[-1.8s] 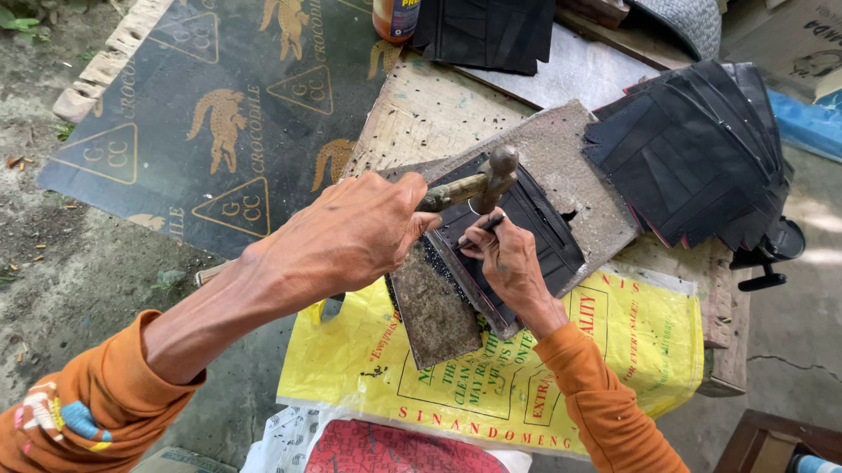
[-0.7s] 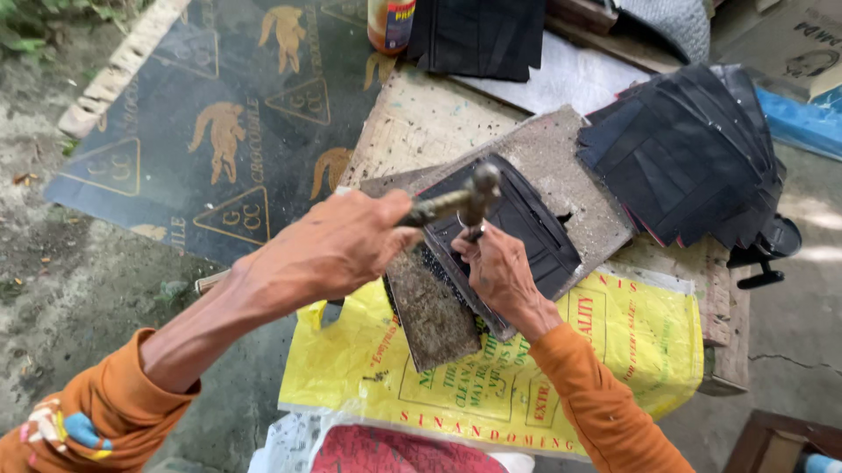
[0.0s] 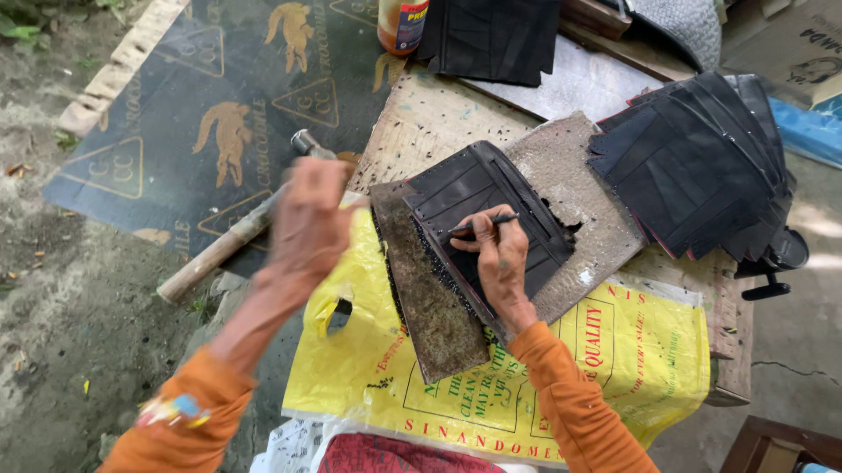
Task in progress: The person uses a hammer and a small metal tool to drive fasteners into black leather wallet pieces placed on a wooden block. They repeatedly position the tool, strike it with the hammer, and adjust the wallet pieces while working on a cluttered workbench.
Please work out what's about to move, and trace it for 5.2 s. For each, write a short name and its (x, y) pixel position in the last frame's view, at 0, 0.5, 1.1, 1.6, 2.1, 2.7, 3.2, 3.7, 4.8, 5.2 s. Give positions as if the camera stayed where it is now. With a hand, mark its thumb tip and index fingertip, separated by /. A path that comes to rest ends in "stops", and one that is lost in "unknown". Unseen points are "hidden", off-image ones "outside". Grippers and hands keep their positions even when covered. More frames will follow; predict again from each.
small dark metal punch: (483, 226) (553, 282) (585, 289) (588, 283) (564, 292) (586, 294) (588, 289) (566, 262) (506, 264) (508, 263)
black leather wallet piece with red lining: (488, 221) (496, 224) (493, 228) (508, 229) (506, 225) (496, 214) (513, 205) (494, 200) (485, 199) (486, 199)
left hand: (367, 205)/(343, 176) (430, 223)/(429, 201) (438, 219)/(428, 179) (446, 225)/(428, 182) (453, 240)/(462, 235) (483, 248)/(465, 219) (489, 241)/(475, 216) (472, 239)/(454, 217) (462, 233)/(447, 213) (352, 189)/(325, 165)
right hand: (480, 211)/(476, 221) (556, 275)/(546, 277) (571, 290)/(567, 277) (581, 287)/(582, 276) (553, 279)/(555, 276) (565, 286)/(559, 293) (615, 276)/(582, 281) (571, 255)/(565, 256) (502, 262)/(497, 268) (501, 261)/(499, 267)

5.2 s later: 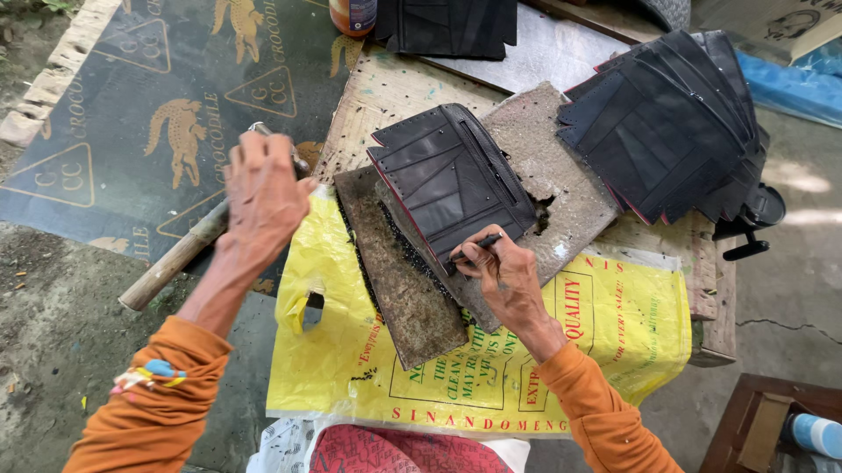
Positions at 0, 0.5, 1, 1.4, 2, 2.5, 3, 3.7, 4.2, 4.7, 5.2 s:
ball-peen hammer with wooden handle: (210, 226) (221, 229) (221, 229) (221, 229) (221, 229) (221, 229) (221, 229) (241, 206) (431, 242) (444, 200) (406, 215)
left hand: (312, 181)/(282, 158) (344, 186)/(343, 177) (406, 195)/(394, 176) (428, 219)/(414, 203) (433, 229)/(416, 222) (428, 229)/(415, 231) (323, 185)/(309, 172) (272, 194)/(255, 208) (452, 250)/(423, 250) (475, 216)/(434, 211) (422, 229)/(394, 222)
right hand: (469, 246)/(467, 252) (465, 247)/(465, 252) (467, 246)/(467, 254) (470, 246)/(469, 253) (468, 245)/(469, 253) (465, 246)/(465, 251) (457, 250)/(465, 255) (463, 244)/(469, 252) (459, 246)/(458, 250) (451, 249)/(465, 252) (453, 251)/(461, 242)

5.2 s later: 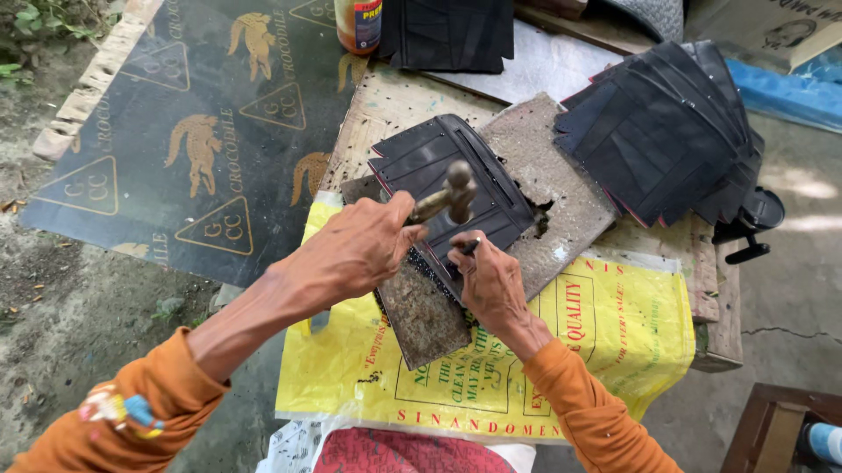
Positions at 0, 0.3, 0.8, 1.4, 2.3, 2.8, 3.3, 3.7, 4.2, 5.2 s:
ball-peen hammer with wooden handle: (408, 217) (391, 230) (387, 228) (394, 210) (462, 177) (384, 229) (373, 218) (269, 222) (224, 238) (224, 238)
small dark metal punch: (466, 250) (477, 241) (473, 245) (467, 245) (470, 243) (472, 242) (465, 236) (464, 234) (465, 240) (481, 240)
left hand: (423, 231)/(396, 225) (400, 241)/(377, 237) (399, 241)/(376, 235) (415, 223)/(394, 225) (479, 199)/(454, 198) (396, 239)/(375, 239) (388, 231)/(365, 234) (298, 212)/(282, 217) (312, 198)/(305, 186) (425, 208)/(415, 185)
right hand: (455, 253)/(462, 245) (467, 237)/(469, 248) (463, 242)/(463, 250) (453, 244)/(459, 253) (455, 242)/(454, 238) (457, 239)/(465, 252) (458, 229)/(455, 241) (452, 231)/(454, 240) (452, 236)/(454, 246) (471, 232)/(467, 243)

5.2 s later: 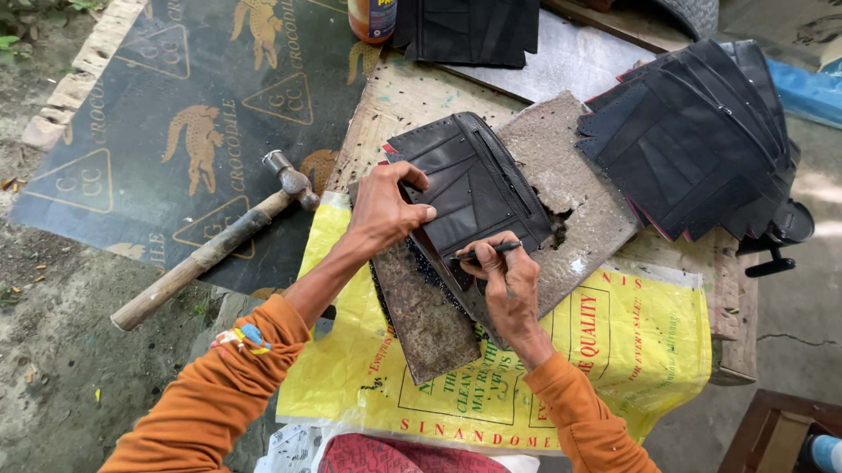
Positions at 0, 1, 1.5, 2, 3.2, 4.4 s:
ball-peen hammer with wooden handle: (221, 244) (221, 244) (221, 244) (221, 244) (472, 234) (422, 219)
small dark metal punch: (489, 251) (481, 247) (478, 245) (472, 245) (473, 252) (476, 240)
left hand: (431, 212)/(421, 186) (430, 222)/(418, 209) (430, 221)/(420, 212) (395, 219)/(397, 216) (489, 249)/(458, 245) (440, 236)/(403, 225)
right hand: (479, 243)/(475, 252) (472, 240)/(466, 251) (467, 239)/(462, 249) (457, 241)/(457, 248) (464, 242)/(467, 251) (466, 239)/(468, 247)

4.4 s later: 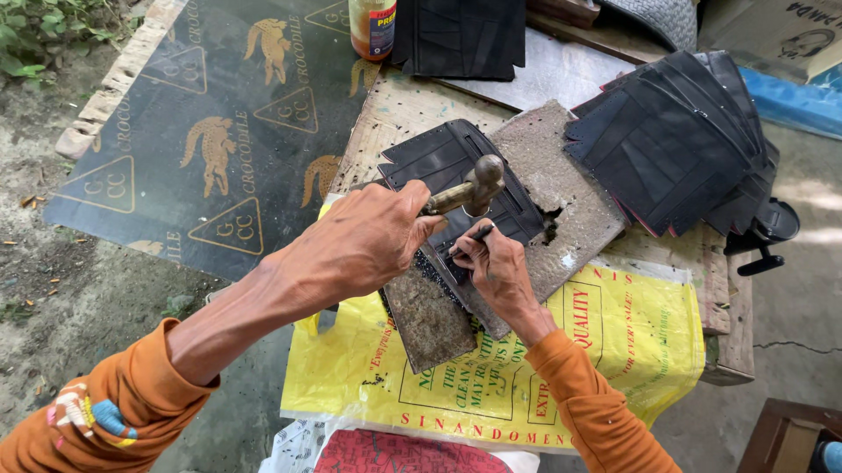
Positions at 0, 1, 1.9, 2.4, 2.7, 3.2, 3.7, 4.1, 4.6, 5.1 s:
ball-peen hammer with wooden handle: (421, 208) (416, 235) (256, 220) (238, 233) stops
small dark metal punch: (472, 239) (472, 244) (489, 246) (504, 250) (500, 240) (501, 236) (483, 217) (470, 222) (462, 217) (450, 212)
left hand: (437, 223)/(404, 216) (468, 232)/(430, 235) (292, 210)/(269, 200) (411, 185)/(405, 172) (425, 191)/(417, 181) (426, 205)/(417, 193) (422, 202)/(414, 191) (421, 200)/(411, 191) (412, 190)/(404, 181) (407, 189)/(398, 180)
right hand: (464, 238)/(465, 246) (459, 242)/(455, 251) (490, 235)/(482, 246) (501, 240)/(497, 253) (503, 230)/(493, 239) (501, 227)/(494, 235) (477, 210)/(471, 220) (467, 215)/(465, 226) (459, 210)/(457, 221) (443, 210)/(443, 220)

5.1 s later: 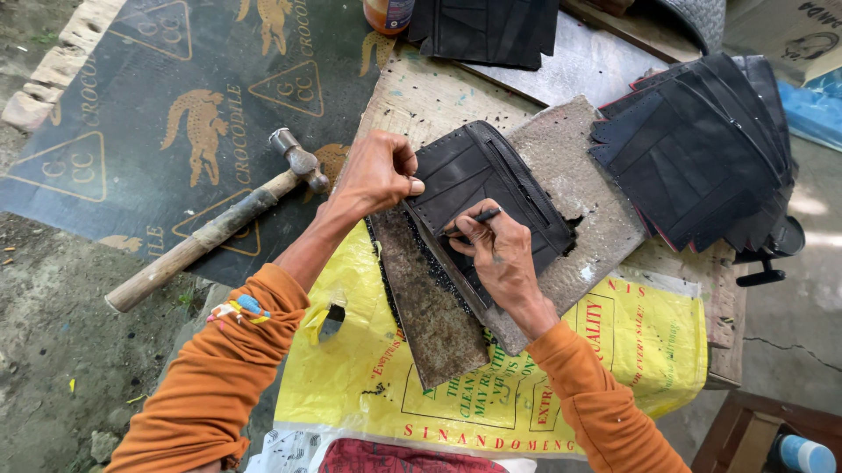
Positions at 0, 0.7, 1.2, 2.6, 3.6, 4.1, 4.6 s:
ball-peen hammer with wooden handle: (220, 225) (227, 224) (298, 209) (385, 233) (386, 228) (420, 242) (393, 225)
left hand: (419, 187)/(408, 177) (282, 211)/(256, 188) (339, 217)/(311, 230) (392, 250)/(370, 242) (406, 243)/(378, 236) (440, 259)/(408, 252) (411, 246)/(377, 236)
right hand: (462, 219)/(461, 229) (458, 220)/(461, 229) (459, 221)/(458, 230) (469, 225)/(464, 235) (450, 235)/(463, 246) (455, 233)/(458, 233) (466, 232)/(470, 244)

